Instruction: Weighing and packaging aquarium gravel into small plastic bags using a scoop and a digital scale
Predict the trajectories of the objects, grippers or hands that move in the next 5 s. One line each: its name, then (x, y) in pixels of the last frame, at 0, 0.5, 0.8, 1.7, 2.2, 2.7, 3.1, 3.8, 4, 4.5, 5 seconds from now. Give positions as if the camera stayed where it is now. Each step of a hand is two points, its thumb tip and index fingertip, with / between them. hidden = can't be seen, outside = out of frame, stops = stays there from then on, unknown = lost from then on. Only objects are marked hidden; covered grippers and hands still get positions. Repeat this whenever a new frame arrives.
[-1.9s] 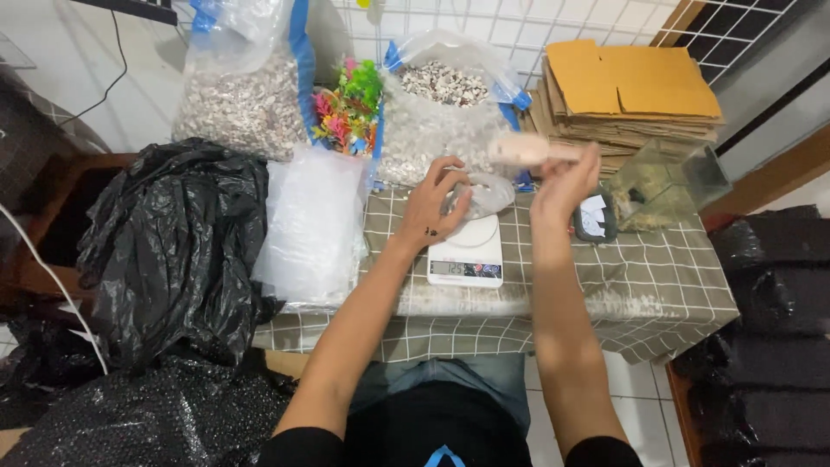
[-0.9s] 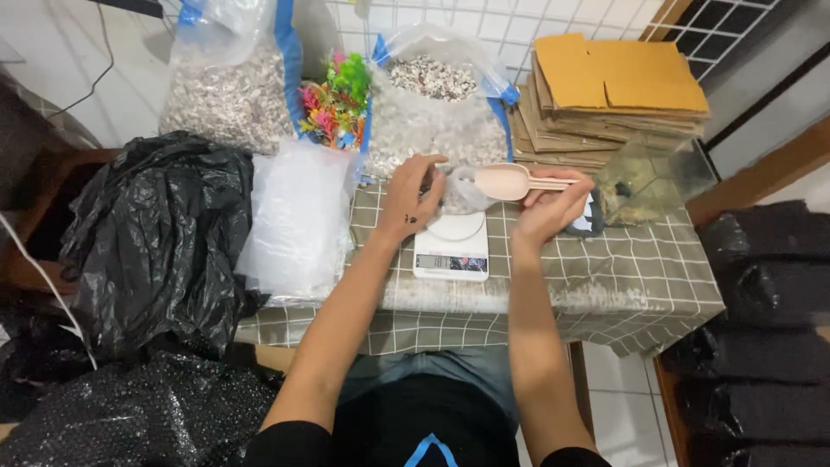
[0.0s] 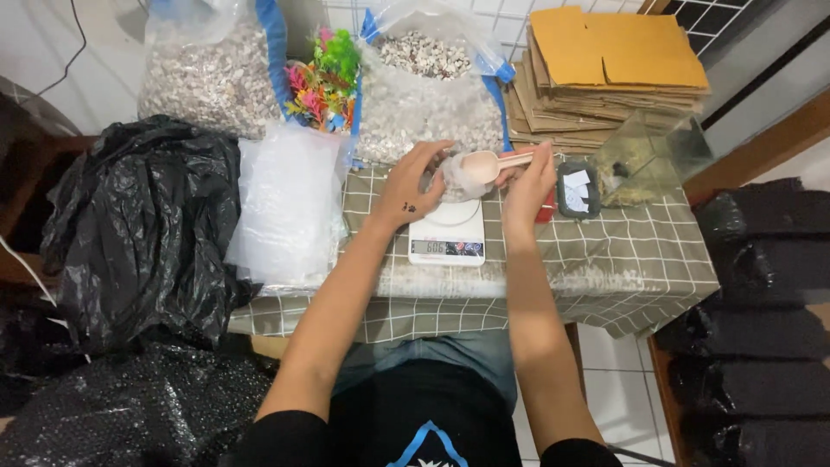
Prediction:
pale pink plastic scoop: (490, 165) (503, 164) (512, 106) (510, 149) (499, 163) (490, 162) (488, 165) (494, 114) (509, 151) (498, 166) (482, 166)
left hand: (439, 172)/(454, 143) (443, 170)/(445, 167) (426, 149)/(433, 142) (419, 145)/(427, 128) (437, 170)/(449, 155) (444, 184)/(469, 163) (438, 181)/(446, 169) (425, 163)/(438, 139) (424, 159)/(438, 138) (427, 162)/(444, 147) (438, 180)/(453, 153)
right hand: (548, 144)/(520, 153) (568, 153)/(542, 156) (556, 103)/(556, 99) (579, 137)/(549, 134) (564, 139)/(530, 139) (537, 134)/(516, 142) (545, 135)/(523, 143) (554, 114)/(539, 102) (586, 139)/(559, 130) (571, 141)/(541, 137) (534, 135)/(507, 143)

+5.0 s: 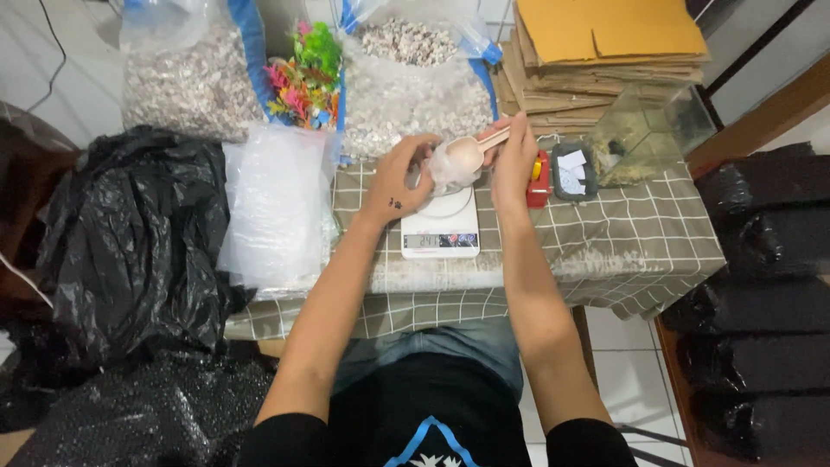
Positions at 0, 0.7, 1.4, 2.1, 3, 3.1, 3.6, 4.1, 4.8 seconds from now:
pale pink plastic scoop: (472, 150) (488, 69) (486, 102) (484, 146) (481, 151) (487, 152) (489, 153) (506, 131) (491, 104)
left hand: (427, 169)/(440, 140) (420, 152)/(428, 151) (414, 148)/(424, 137) (464, 196)/(452, 134) (436, 163)/(449, 141) (432, 164)/(454, 139) (424, 161)/(434, 162) (400, 158)/(415, 125) (386, 141)/(386, 112)
right hand: (524, 115)/(496, 125) (552, 70)/(537, 63) (546, 109)/(530, 91) (517, 101)/(506, 100) (525, 127)/(516, 136) (535, 129)/(523, 135) (545, 130)/(530, 129) (561, 124)/(553, 126) (545, 102)/(536, 96)

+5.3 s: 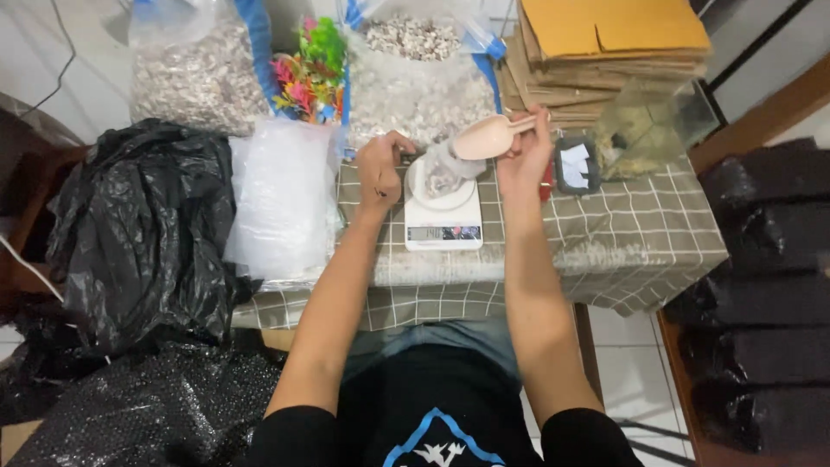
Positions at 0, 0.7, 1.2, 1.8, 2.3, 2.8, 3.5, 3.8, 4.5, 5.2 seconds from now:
pale pink plastic scoop: (494, 135) (500, 115) (489, 22) (475, 47) (518, 98) (518, 108) (530, 138) (540, 127) (564, 123) (489, 113)
left hand: (391, 135)/(414, 152) (414, 129)/(422, 126) (414, 89)/(417, 62) (413, 94)/(418, 77) (401, 123)/(415, 106) (395, 145)/(410, 139) (407, 142)/(419, 130) (501, 172)/(503, 172) (493, 134)/(495, 138) (424, 134)/(420, 106)
right hand: (545, 110)/(531, 108) (558, 111)/(550, 110) (525, 16)/(508, 20) (511, 44)/(497, 47) (576, 90)/(559, 93) (578, 110)/(561, 108) (581, 128)/(574, 128) (592, 117)/(581, 116) (632, 122)/(614, 120) (546, 95)/(543, 84)

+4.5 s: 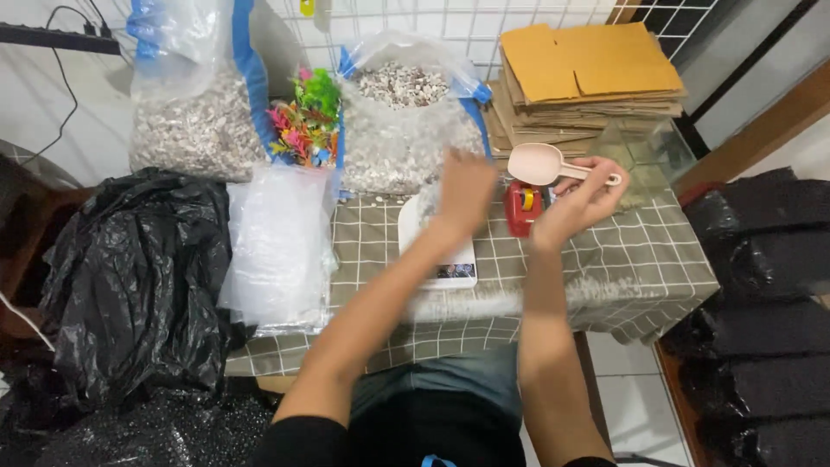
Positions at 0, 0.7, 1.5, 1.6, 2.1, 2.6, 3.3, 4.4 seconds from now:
pale pink plastic scoop: (549, 166) (476, 159) (529, 161) (518, 170) (510, 177) (513, 179) (511, 179) (478, 196)
small clear plastic bag of gravel: (433, 204) (433, 204) (433, 204) (457, 208) (429, 188) (443, 217) stops
left hand: (482, 174)/(484, 178) (415, 180)/(411, 154) (464, 201)/(454, 167) (478, 230)/(465, 195) (438, 189)/(432, 183) (386, 187)/(393, 184) (394, 190)/(397, 189) (423, 194)/(421, 197)
right hand: (613, 165)/(596, 162) (529, 143)/(526, 132) (557, 156)/(598, 151) (532, 163)/(565, 159) (523, 172)/(541, 172) (535, 174)/(553, 168) (540, 173)/(551, 168) (506, 179)/(512, 175)

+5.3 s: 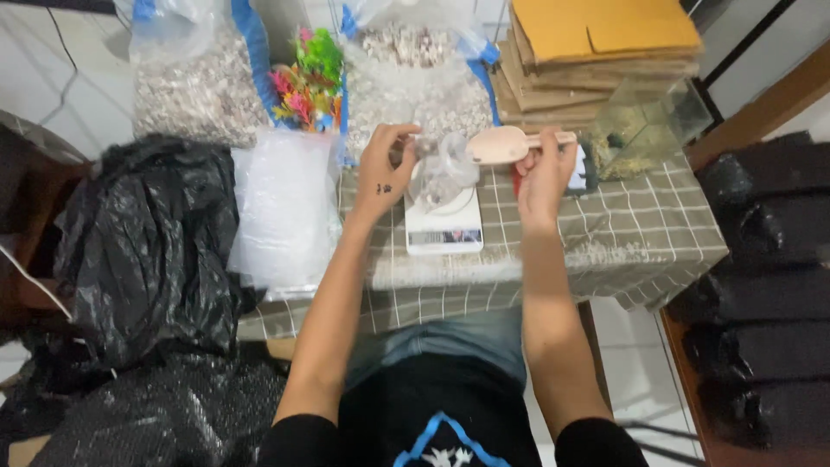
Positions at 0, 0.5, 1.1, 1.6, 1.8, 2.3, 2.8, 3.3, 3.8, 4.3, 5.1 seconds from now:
pale pink plastic scoop: (511, 144) (448, 32) (496, 121) (513, 130) (529, 142) (486, 155) (477, 151) (482, 149) (535, 134) (523, 142) (507, 153)
left hand: (409, 142)/(422, 127) (384, 145)/(389, 124) (398, 154)/(410, 150) (411, 155)/(418, 143) (431, 170)/(458, 145) (429, 186)/(439, 158) (433, 177)/(436, 157) (434, 173)/(438, 149) (394, 149)/(401, 129) (391, 151)/(401, 137) (391, 152)/(402, 136)
right hand: (546, 130)/(554, 131) (448, 34)/(443, 31) (513, 129)/(511, 120) (552, 131)/(548, 123) (584, 129)/(575, 128) (509, 129)/(511, 130) (508, 126)/(502, 133) (516, 127)/(509, 133) (593, 127)/(586, 131) (572, 141)/(568, 146) (562, 144)/(553, 147)

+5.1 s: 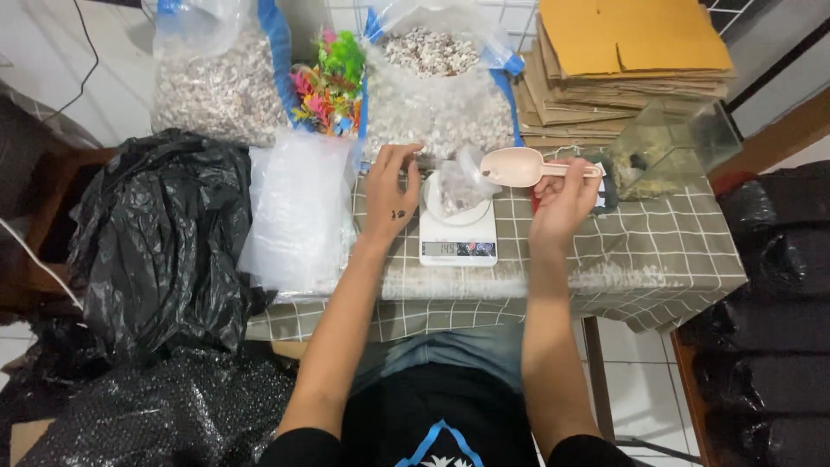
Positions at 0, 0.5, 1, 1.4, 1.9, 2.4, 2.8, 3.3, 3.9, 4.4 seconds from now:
pale pink plastic scoop: (527, 167) (526, 167) (526, 167) (524, 166) (543, 162) (531, 97) (477, 46) (449, 76) outside outside
left hand: (410, 161)/(422, 146) (409, 163)/(422, 149) (407, 162)/(421, 150) (406, 162)/(420, 152) (414, 155)/(430, 142) (429, 125)/(438, 109) (419, 112)/(426, 100) (430, 95)/(438, 84) (416, 11)/outside (418, 18)/outside
right hand: (584, 163)/(575, 164) (582, 164)/(574, 162) (581, 164)/(571, 161) (576, 165)/(566, 165) (600, 164)/(591, 165) (583, 94)/(578, 102) (498, 29)/(498, 19) (460, 44)/outside (421, 25)/outside (428, 30)/outside

